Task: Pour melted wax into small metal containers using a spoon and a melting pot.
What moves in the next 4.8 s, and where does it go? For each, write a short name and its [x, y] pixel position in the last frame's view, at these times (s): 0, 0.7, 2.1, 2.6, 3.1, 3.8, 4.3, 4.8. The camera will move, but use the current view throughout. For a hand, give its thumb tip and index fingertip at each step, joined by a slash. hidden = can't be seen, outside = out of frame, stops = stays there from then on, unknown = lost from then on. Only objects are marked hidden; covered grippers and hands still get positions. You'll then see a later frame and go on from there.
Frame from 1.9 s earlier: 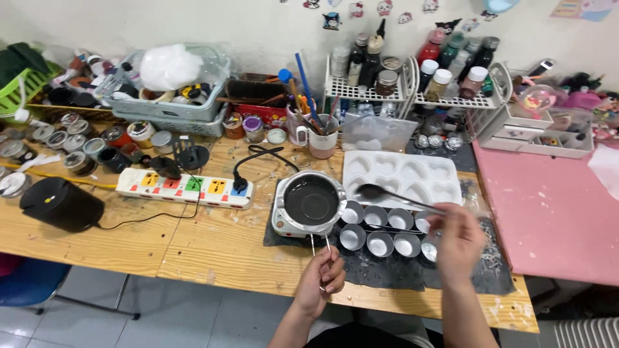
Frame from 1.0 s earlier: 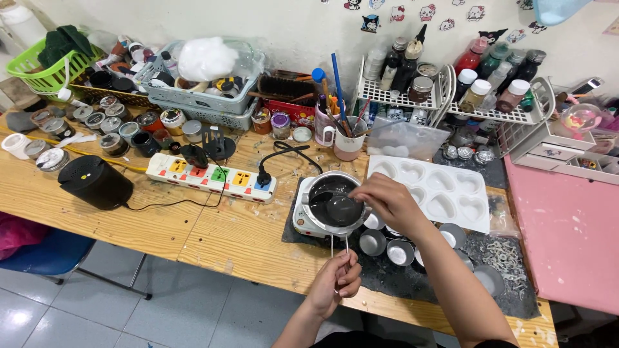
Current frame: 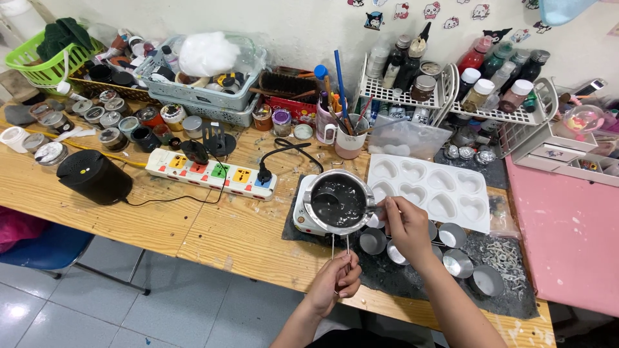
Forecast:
metal spoon: [366, 210] [359, 210] [364, 197] [362, 201] [362, 215] [366, 205] [367, 214] [358, 215]
small metal cup: [327, 203] [334, 195] [339, 200] [332, 207] [323, 202] [339, 191] [325, 195] [333, 192]
right hand: [387, 202]/[379, 205] [405, 196]/[391, 202] [405, 193]/[392, 195] [384, 201]/[378, 203] [393, 199]/[379, 209] [386, 210]/[385, 208] [384, 208]/[375, 213] [399, 208]/[386, 213]

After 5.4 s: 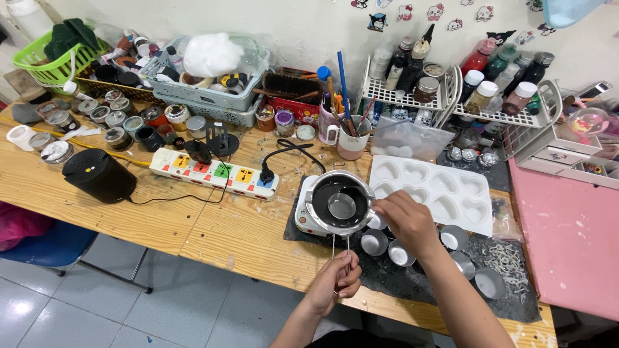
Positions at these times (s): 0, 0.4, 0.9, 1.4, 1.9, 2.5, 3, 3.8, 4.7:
metal spoon: [366, 196] [370, 211] [371, 211] [364, 193] [365, 212] [367, 209] [364, 190] [352, 188] [365, 202]
small metal cup: [341, 205] [332, 206] [334, 209] [333, 208] [333, 192] [341, 209] [343, 205] [341, 212] [340, 193]
right hand: [377, 207]/[379, 202] [387, 201]/[378, 208] [402, 197]/[387, 205] [378, 202]/[378, 197] [394, 201]/[381, 208] [398, 213]/[392, 214] [380, 199]/[380, 194] [378, 179]/[370, 183] [386, 212]/[385, 210]

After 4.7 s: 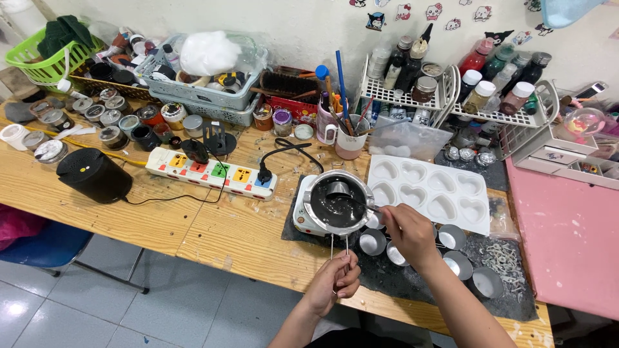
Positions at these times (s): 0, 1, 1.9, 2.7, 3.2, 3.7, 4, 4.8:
small metal cup: [338, 193] [342, 204] [332, 210] [331, 212] [335, 215] [339, 206] stops
right hand: [383, 212]/[383, 210] [396, 207]/[391, 202] [398, 193]/[387, 196] [397, 196]/[386, 197] [399, 203]/[390, 203] [371, 215]/[372, 213] [386, 195]/[378, 198] [387, 198]/[381, 198]

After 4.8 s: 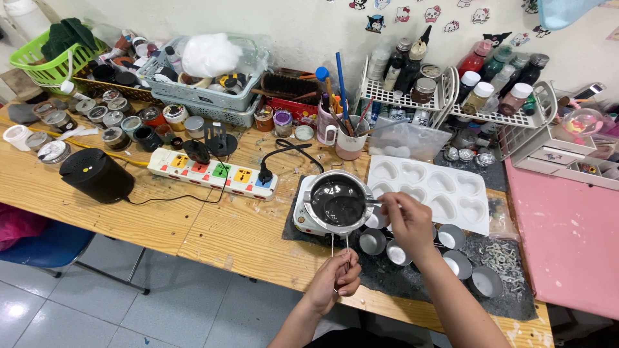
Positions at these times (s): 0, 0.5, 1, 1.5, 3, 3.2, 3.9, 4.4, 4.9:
metal spoon: [369, 201] [364, 204] [364, 202] [376, 188] [379, 205] stops
metal tweezers: hidden hidden hidden hidden [424, 207] [417, 192] hidden hidden hidden
right hand: [387, 199]/[381, 199] [384, 196]/[374, 201] [396, 189]/[384, 196] [405, 192]/[395, 191] [433, 223]/[435, 214] [417, 202]/[417, 191] [341, 196]/[345, 185] [344, 197]/[345, 193] [358, 202]/[353, 199]

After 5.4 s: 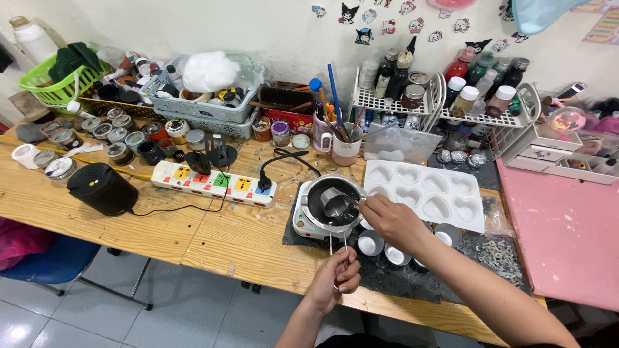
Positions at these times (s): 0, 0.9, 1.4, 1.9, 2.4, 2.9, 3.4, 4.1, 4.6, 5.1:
metal tweezers: [359, 201] [371, 220] [373, 221] [381, 212] [396, 207] [462, 223] [499, 233] [503, 236] [516, 264] [511, 270]
small metal cup: [334, 202] [344, 211] [347, 212] [346, 203] [363, 203] [425, 222] [474, 239] stops
right hand: [373, 218]/[362, 204] [373, 227]/[376, 221] [375, 228]/[377, 223] [377, 213]/[379, 213] [395, 209]/[402, 211] [461, 225]/[467, 229] [502, 240]/[510, 239] [509, 244]/[519, 241] [512, 270]/[522, 270] [513, 272]/[518, 271]

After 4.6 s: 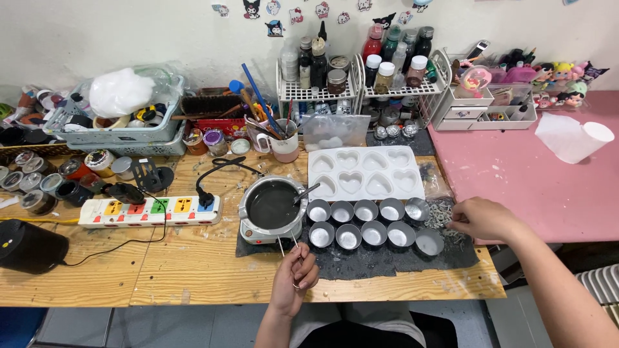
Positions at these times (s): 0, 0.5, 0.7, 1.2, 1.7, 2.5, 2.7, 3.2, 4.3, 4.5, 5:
metal spoon: [307, 192] [307, 192] [307, 192] [307, 192] [307, 192] [307, 192] [307, 192] [299, 192] [290, 180] [291, 187] [285, 189]
metal tweezers: [452, 221] [447, 228] [443, 217] [330, 188] [276, 185] [349, 219] [348, 219] hidden [337, 213] [337, 213] hidden
small metal cup: [428, 243] [428, 246] [422, 235] [316, 211] [270, 206] [255, 213] [255, 213] [255, 213] [255, 213] [257, 211] [259, 209]
right hand: [451, 228]/[460, 225] [451, 230]/[456, 227] [444, 218]/[449, 213] [342, 186]/[349, 178] [283, 183]/[281, 170] [361, 223]/[358, 214] [359, 222]/[356, 210] [313, 182]/[305, 185] [331, 158]/[321, 166] [332, 168]/[324, 174] [309, 183]/[304, 184]

